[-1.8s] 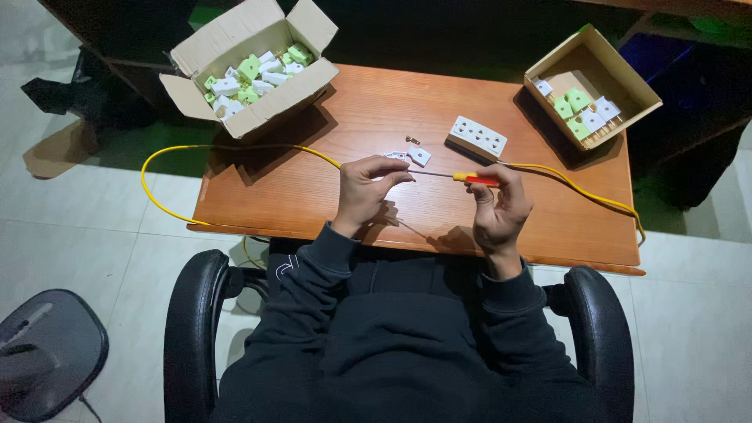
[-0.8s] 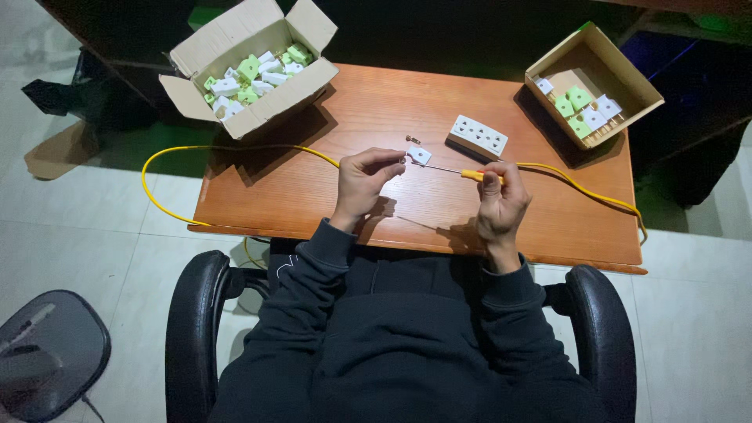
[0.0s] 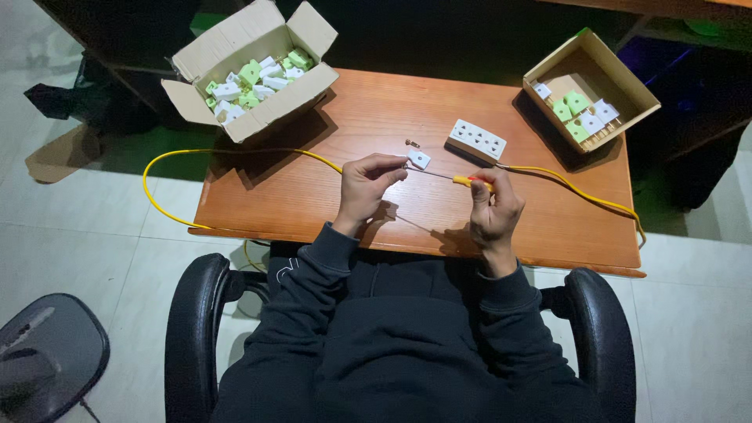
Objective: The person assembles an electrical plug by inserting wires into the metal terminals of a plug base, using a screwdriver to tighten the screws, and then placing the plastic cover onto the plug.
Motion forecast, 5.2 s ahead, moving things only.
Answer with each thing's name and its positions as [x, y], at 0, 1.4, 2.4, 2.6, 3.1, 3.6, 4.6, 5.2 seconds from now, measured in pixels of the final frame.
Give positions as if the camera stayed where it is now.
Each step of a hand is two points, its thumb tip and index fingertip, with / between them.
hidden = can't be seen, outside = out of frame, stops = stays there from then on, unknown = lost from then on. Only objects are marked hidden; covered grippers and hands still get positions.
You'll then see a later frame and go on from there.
left hand: [408, 172]/[405, 157] [408, 174]/[405, 160] [408, 175]/[408, 162] [408, 175]/[407, 161] [408, 175]/[407, 161] [408, 171]/[406, 159] [402, 159]/[406, 153] [398, 159]/[404, 152]
right hand: [475, 180]/[474, 177] [462, 176]/[475, 171] [465, 178]/[472, 174] [465, 172]/[471, 182] [464, 172]/[470, 183] [464, 170]/[461, 177] [446, 175]/[446, 169] [447, 176]/[446, 170]

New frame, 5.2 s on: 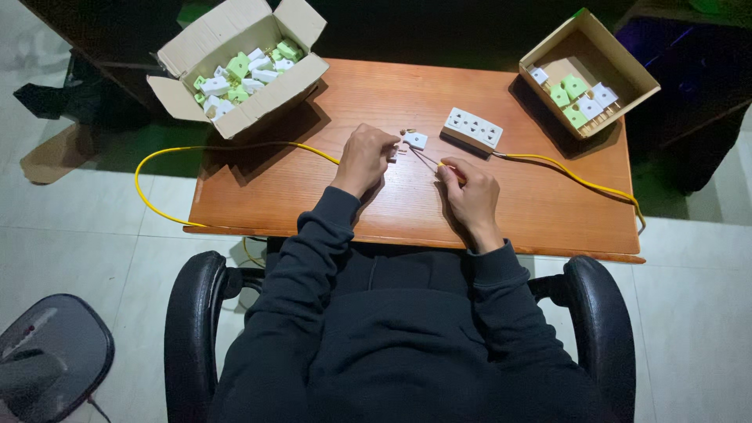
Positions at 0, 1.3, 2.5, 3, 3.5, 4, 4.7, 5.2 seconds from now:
brass plug pin: [407, 132] [409, 129] [398, 143] [398, 143] [401, 151] stops
left hand: [392, 151]/[399, 143] [400, 130]/[400, 126] [399, 145]/[404, 136] [399, 147]/[402, 138] [402, 158]/[405, 149] stops
right hand: [442, 167]/[441, 160] [436, 174]/[442, 165] [447, 169]/[450, 159] [449, 171]/[449, 161] [456, 178]/[453, 159] [452, 169]/[467, 166] stops

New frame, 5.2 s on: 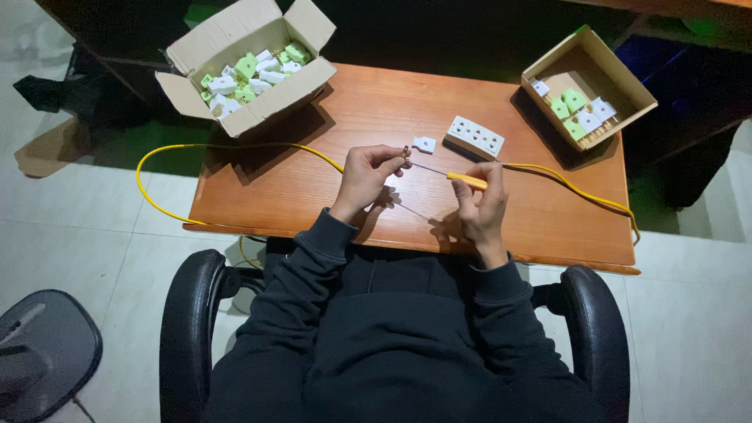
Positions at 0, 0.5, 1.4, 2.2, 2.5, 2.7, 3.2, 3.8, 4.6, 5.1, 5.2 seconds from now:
white plug cover: [424, 145] [424, 145] [424, 145] [424, 145] [424, 145] [424, 145] [424, 145] [420, 145] [406, 141] [388, 163] [387, 163]
left hand: [404, 159]/[409, 149] [396, 148]/[402, 138] [397, 154]/[404, 156] [386, 174]/[391, 157] [388, 171]/[392, 157] [389, 171]/[393, 158] [390, 173]/[395, 157] [391, 175]/[394, 148] [386, 177]/[387, 139] [384, 176]/[387, 142] [384, 175]/[387, 146]
right hand: [452, 176]/[469, 174] [457, 173]/[471, 168] [402, 168]/[402, 158] [405, 164]/[403, 167] [405, 165]/[405, 168] [404, 165]/[405, 168] [407, 166]/[406, 163] [412, 155]/[407, 156] [413, 150]/[408, 138] [401, 165]/[394, 161] [401, 169]/[395, 165]

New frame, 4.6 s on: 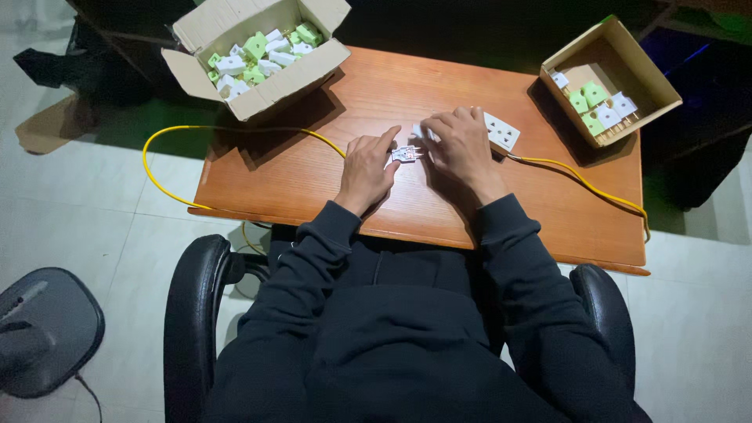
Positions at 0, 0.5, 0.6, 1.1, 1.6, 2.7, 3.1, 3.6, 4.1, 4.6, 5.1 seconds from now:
yellow and red screwdriver: [485, 174] [485, 174] [485, 174] [485, 174] [485, 174] [485, 174] [485, 174] [485, 174] [485, 174] [465, 170] [468, 163]
white plug base: [404, 154] [397, 155] [397, 155] [403, 154] [411, 153] [404, 132] stops
white plug cover: [418, 130] [399, 152] [398, 153] [403, 151] [411, 150] [404, 131] stops
left hand: [396, 166]/[399, 128] [394, 165]/[398, 131] [394, 165]/[398, 135] [398, 162]/[400, 146] [407, 158]/[406, 148] [409, 140]/[405, 126] [412, 149]/[408, 135] [413, 150]/[409, 134] [404, 143]/[404, 136] stops
right hand: [425, 140]/[421, 127] [412, 155]/[406, 151] [412, 159]/[407, 155] [407, 159]/[402, 138] [409, 156]/[406, 142] [434, 136]/[430, 135] [429, 138]/[435, 138] [412, 136]/[408, 138] [438, 140]/[442, 133] [459, 172]/[463, 156] [464, 167]/[466, 161]

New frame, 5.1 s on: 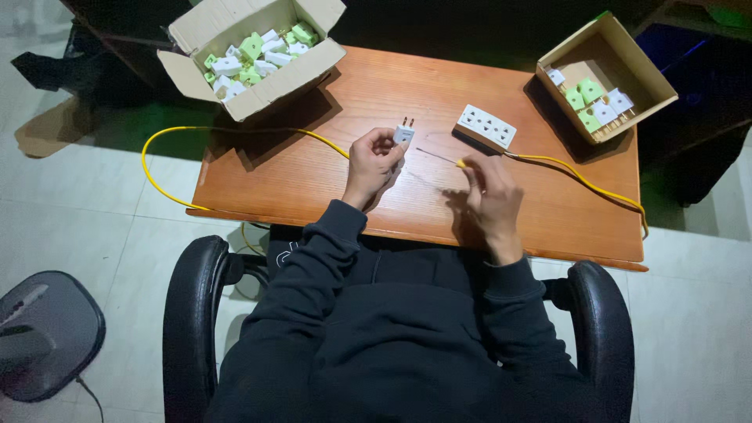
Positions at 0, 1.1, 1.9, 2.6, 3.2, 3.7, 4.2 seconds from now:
right hand: [461, 167]/[463, 161] [434, 167]/[458, 171] [433, 162]/[458, 165] [438, 164]/[458, 164] stops

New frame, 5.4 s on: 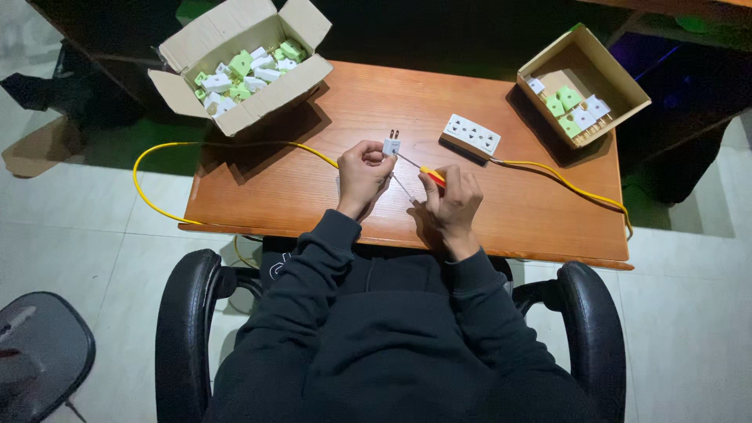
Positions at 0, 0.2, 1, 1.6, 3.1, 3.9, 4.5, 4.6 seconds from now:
white plug base: [391, 147] [392, 148] [393, 149] [386, 140] [567, 61] [544, 77] stops
white plug cover: [391, 147] [392, 148] [393, 148] [386, 139] [567, 60] [544, 76] stops
left hand: [394, 159]/[386, 150] [395, 160]/[387, 151] [395, 160]/[386, 150] [390, 149]/[385, 135] [393, 158]/[396, 151] [392, 161]/[393, 148] [383, 146]/[383, 136] [345, 109]/[348, 100]
right hand: [420, 175]/[437, 176] [421, 174]/[438, 177] [423, 168]/[441, 168] [429, 170]/[436, 164] [576, 62]/[579, 58] [555, 81]/[557, 74] [514, 100]/[500, 100] [445, 150]/[458, 133]

